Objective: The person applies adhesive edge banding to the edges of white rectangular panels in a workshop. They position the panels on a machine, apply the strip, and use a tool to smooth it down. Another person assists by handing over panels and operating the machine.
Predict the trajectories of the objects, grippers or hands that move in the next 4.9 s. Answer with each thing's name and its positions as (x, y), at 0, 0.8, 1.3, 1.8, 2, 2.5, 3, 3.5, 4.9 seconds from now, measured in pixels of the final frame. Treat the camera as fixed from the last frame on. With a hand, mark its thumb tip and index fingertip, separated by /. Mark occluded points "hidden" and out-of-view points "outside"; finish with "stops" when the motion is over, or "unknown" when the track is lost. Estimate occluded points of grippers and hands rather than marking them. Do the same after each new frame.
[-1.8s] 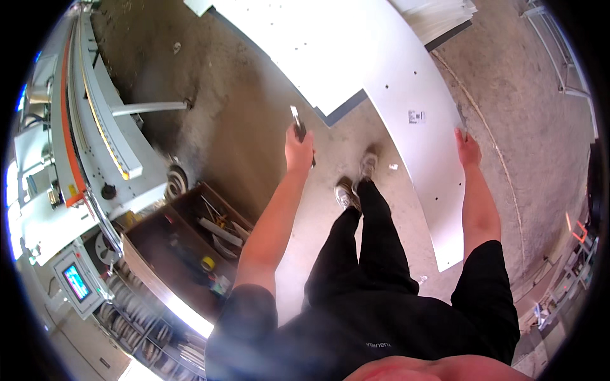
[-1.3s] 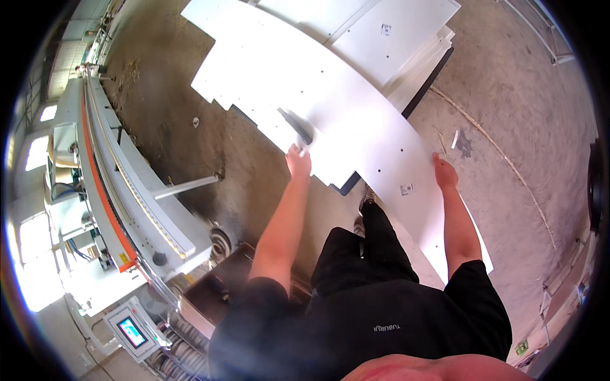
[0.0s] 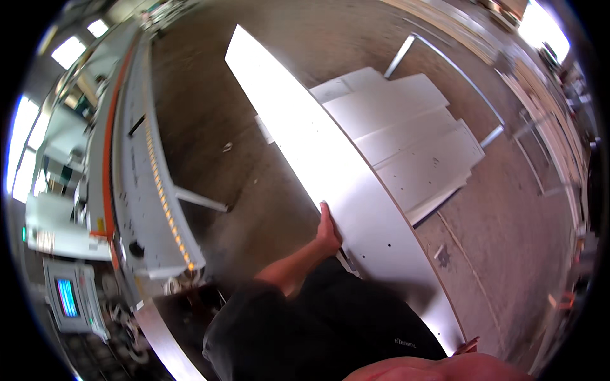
long white panel with drilled holes: (348, 195) (290, 355) (254, 372) (212, 356) (199, 348) (176, 340) (179, 347) (175, 344) (160, 323)
left hand: (324, 203)/(343, 203) (267, 378)/(271, 350) outside outside (227, 368)/(228, 359) (215, 380)/(216, 374) outside outside (181, 331)/(165, 325)
right hand: (478, 338)/(467, 345) (482, 246)/(480, 248) (305, 257)/(319, 252) (172, 279)/(187, 272) (158, 292)/(169, 286) (151, 287)/(155, 285) (159, 277)/(165, 285) (155, 296)/(167, 298) (189, 240)/(196, 243)

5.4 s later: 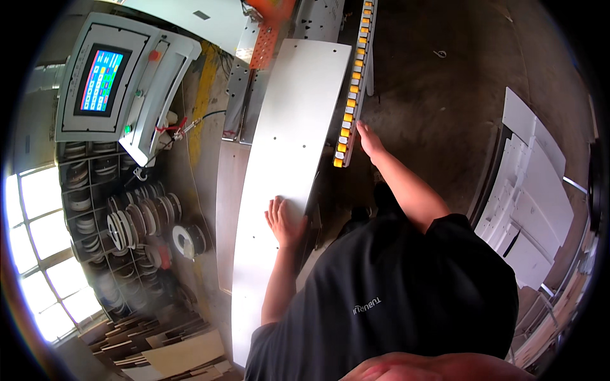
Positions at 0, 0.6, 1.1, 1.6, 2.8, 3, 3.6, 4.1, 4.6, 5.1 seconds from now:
long white panel with drilled holes: (270, 205) (270, 204) (270, 200) (271, 201) (269, 194) (266, 201) (265, 217) (268, 221) (268, 213) (266, 204)
support rail with yellow rollers: (361, 57) hidden hidden hidden (344, 33) stops
left hand: (304, 217)/(285, 199) (306, 201)/(289, 185) (305, 170)/(292, 151) (305, 164)/(292, 145) (302, 162)/(290, 147) (298, 174)/(290, 163) (280, 288)/(289, 278) (278, 286)/(288, 281) (283, 271)/(293, 266) (281, 259)/(295, 256)
right hand: (359, 122)/(358, 122) (315, 161)/(330, 172) (320, 168)/(320, 183) (318, 172)/(324, 183) (356, 174)/(363, 182) (328, 132)/(339, 142) (306, 116)/(319, 123) (308, 114)/(322, 123) (310, 109)/(323, 118) (314, 97)/(326, 106)

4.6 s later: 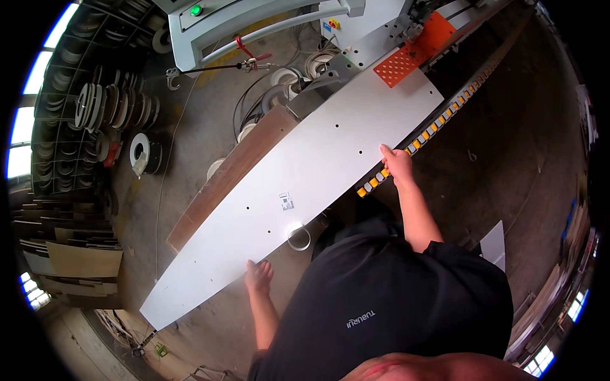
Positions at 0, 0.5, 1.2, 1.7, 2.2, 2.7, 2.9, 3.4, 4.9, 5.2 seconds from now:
long white panel with drilled holes: (272, 205) (279, 199) (310, 174) (300, 168) (306, 161) (330, 147) (342, 135) (335, 141) (339, 135) (340, 138)
curled white edge banding strip: (298, 238) (298, 238) (298, 238) (388, 144) (420, 130) (423, 159) (421, 177) (426, 191) (388, 250) (328, 243)
left hand: (247, 262)/(256, 261) (256, 254)/(270, 257) (298, 217)/(311, 224) (266, 241)/(276, 244) (260, 238)/(269, 241) (284, 219)/(298, 221) (265, 235)/(276, 236) (275, 227)/(285, 229) (239, 252)/(248, 253) (246, 249)/(255, 252)
right hand: (382, 145)/(386, 160) (392, 139)/(395, 153) (430, 104)/(432, 117) (385, 167)/(392, 168) (415, 144)/(417, 151) (411, 193)/(415, 200) (407, 216)/(412, 224) (411, 243)/(416, 251) (398, 266)/(398, 266) (332, 265)/(338, 264)

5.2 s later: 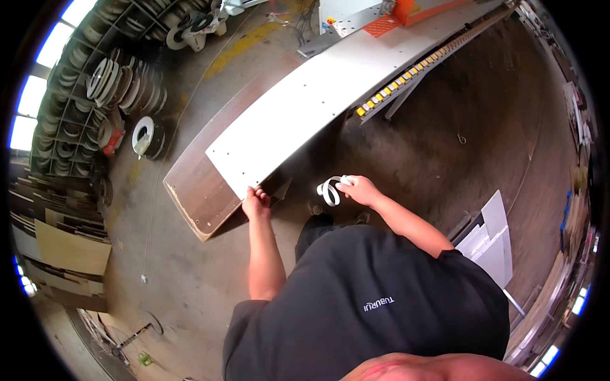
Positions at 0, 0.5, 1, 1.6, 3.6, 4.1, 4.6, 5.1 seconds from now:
long white panel with drilled holes: (338, 74) (341, 72) (364, 59) (394, 48) (441, 22) hidden hidden hidden
curled white edge banding strip: (330, 190) (300, 163) (327, 145) (365, 141) hidden hidden hidden hidden
left hand: (246, 187)/(255, 188) (280, 166)/(290, 167) (310, 143)/(320, 145) (344, 118)/(350, 126) (305, 182)/(302, 181) (337, 159)/(334, 162) (361, 162)/(356, 160) (407, 131)/(406, 134)
right hand: (338, 185)/(343, 190) (296, 158)/(300, 168) (324, 132)/(323, 142) (380, 129)/(382, 133) (388, 228)/(389, 231) (407, 230)/(404, 236) (431, 219)/(430, 223) (471, 169)/(464, 176)

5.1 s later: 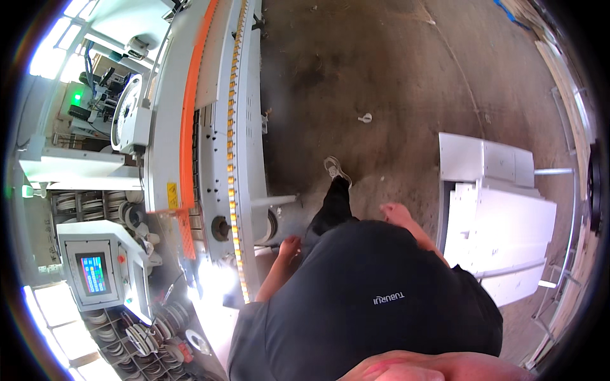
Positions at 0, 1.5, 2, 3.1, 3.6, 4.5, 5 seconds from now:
left hand: (300, 241)/(302, 244) (332, 50)/(333, 56) outside outside outside outside outside
right hand: (383, 207)/(384, 214) (392, 16)/(392, 20) (417, 9)/(416, 12) outside outside outside outside

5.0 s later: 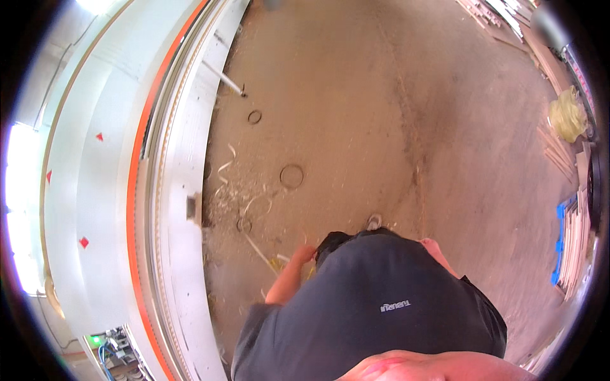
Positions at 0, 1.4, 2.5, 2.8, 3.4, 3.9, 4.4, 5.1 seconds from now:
left hand: (315, 253)/(312, 253) (315, 63)/(315, 67) (316, 1)/(316, 3) outside/(314, 0) outside outside outside outside
right hand: (416, 243)/(418, 246) (393, 42)/(394, 45) outside outside outside outside outside outside

